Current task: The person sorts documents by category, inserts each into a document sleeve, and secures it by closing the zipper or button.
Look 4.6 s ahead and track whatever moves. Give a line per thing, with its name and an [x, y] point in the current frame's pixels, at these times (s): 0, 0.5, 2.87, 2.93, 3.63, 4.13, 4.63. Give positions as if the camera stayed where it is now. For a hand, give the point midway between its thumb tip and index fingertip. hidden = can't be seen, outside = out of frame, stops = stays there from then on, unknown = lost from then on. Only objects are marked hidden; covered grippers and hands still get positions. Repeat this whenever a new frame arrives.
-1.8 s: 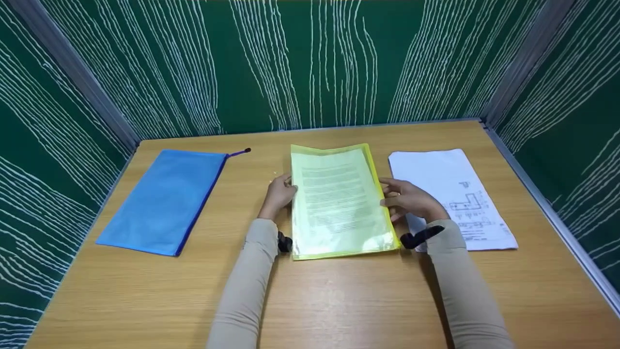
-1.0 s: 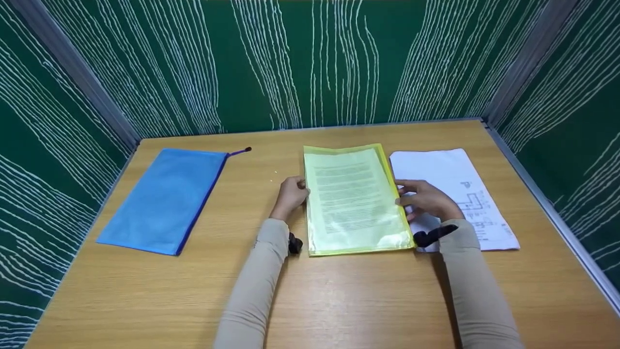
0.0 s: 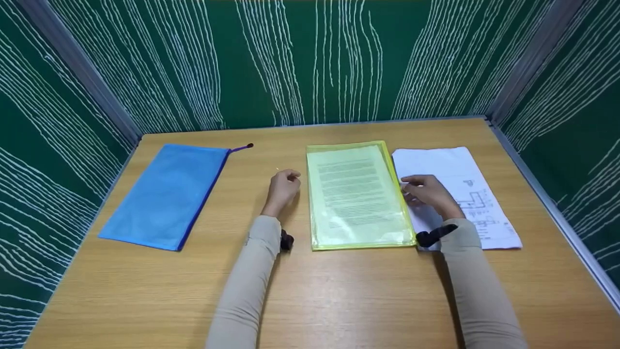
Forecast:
blue zipper pouch: [168, 195] [168, 195] [167, 195] [167, 195] [175, 194] [189, 193] [204, 192]
white paper with technical drawing: [455, 196] [455, 196] [452, 197] [453, 197] [458, 191] [444, 193] [429, 200]
left hand: [312, 176] [291, 171] [219, 189] [219, 189] [227, 188] [242, 188] [258, 187]
right hand: [414, 182] [431, 172] [509, 182] [510, 182] [513, 180] [498, 179] [480, 188]

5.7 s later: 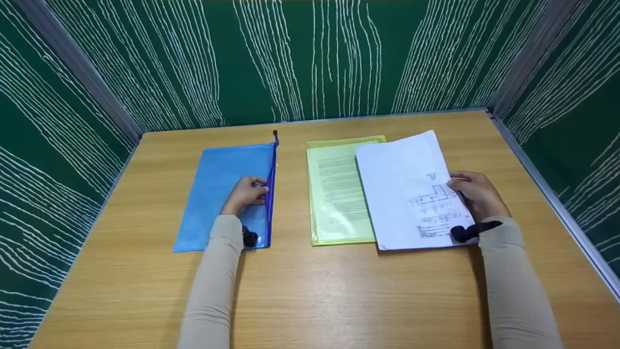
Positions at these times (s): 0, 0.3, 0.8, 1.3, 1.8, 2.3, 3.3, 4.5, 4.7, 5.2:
blue zipper pouch: [230, 195] [235, 194] [246, 194] [255, 194] [261, 193] [260, 194] [259, 194] [261, 196] stops
white paper with technical drawing: [413, 192] [408, 190] [398, 186] [386, 186] [374, 182] [358, 183] [346, 186] [341, 187] [338, 188] [335, 189]
left hand: [280, 184] [283, 182] [293, 181] [303, 180] [308, 179] [307, 180] [307, 180] [312, 183] stops
right hand: [460, 178] [456, 175] [446, 173] [437, 174] [427, 171] [409, 172] [397, 174] [388, 169] [384, 171] [378, 174]

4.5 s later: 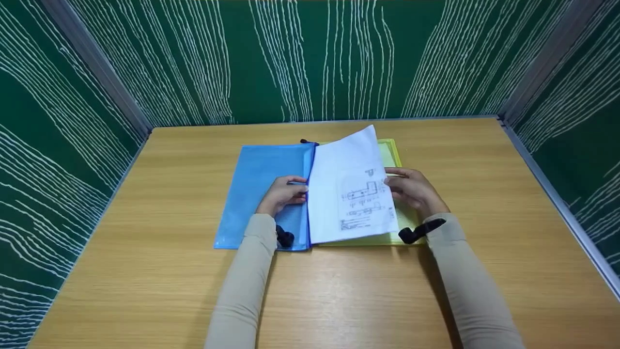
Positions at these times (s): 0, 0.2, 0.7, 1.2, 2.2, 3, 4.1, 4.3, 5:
blue zipper pouch: [268, 195] [268, 196] [271, 197] [275, 199] [278, 200] [282, 200] [286, 202] stops
white paper with technical drawing: [349, 189] [346, 190] [343, 191] [340, 194] [338, 194] [335, 195] [332, 197] stops
left hand: [320, 184] [320, 183] [322, 184] [325, 184] [328, 185] [332, 185] [337, 187] stops
right hand: [396, 173] [393, 175] [386, 178] [379, 183] [368, 185] [356, 188] [346, 191] [345, 191] [343, 196]

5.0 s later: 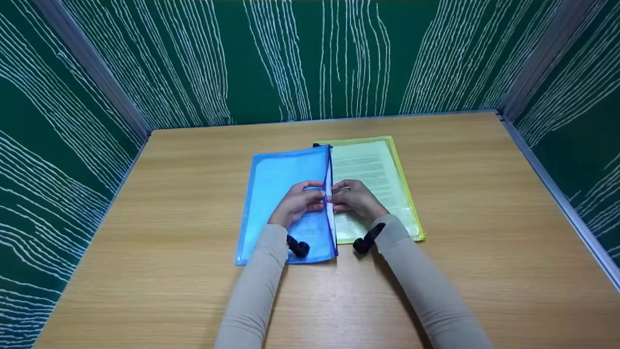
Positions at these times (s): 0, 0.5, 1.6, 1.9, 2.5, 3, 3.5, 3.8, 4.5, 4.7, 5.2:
left hand: [337, 188] [338, 191] [337, 187] [332, 174] [333, 168] unknown
right hand: [342, 194] [342, 196] [356, 185] [361, 175] [360, 161] [348, 154] [338, 153] [338, 150] [345, 152] [347, 153] [355, 151]

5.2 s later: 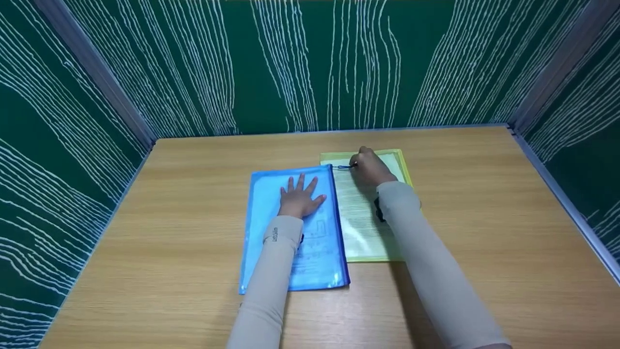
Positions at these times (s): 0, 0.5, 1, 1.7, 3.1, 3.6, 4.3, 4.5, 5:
right hand: [364, 164] [364, 173] [362, 178] [365, 183] [365, 196] [364, 199] [364, 207] [364, 208] [366, 216]

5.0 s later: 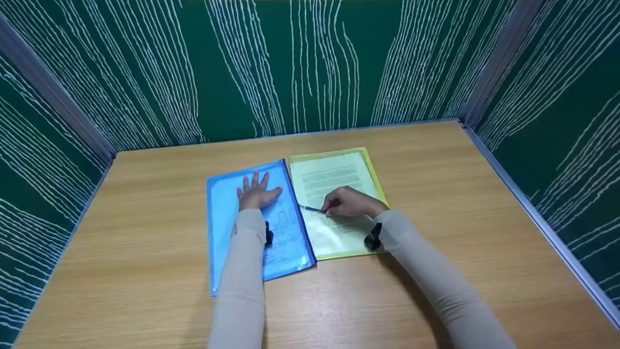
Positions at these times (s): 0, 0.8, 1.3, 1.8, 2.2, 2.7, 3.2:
right hand: [337, 212] [344, 227] [348, 236] [357, 249] [361, 258] [363, 263] [361, 263]

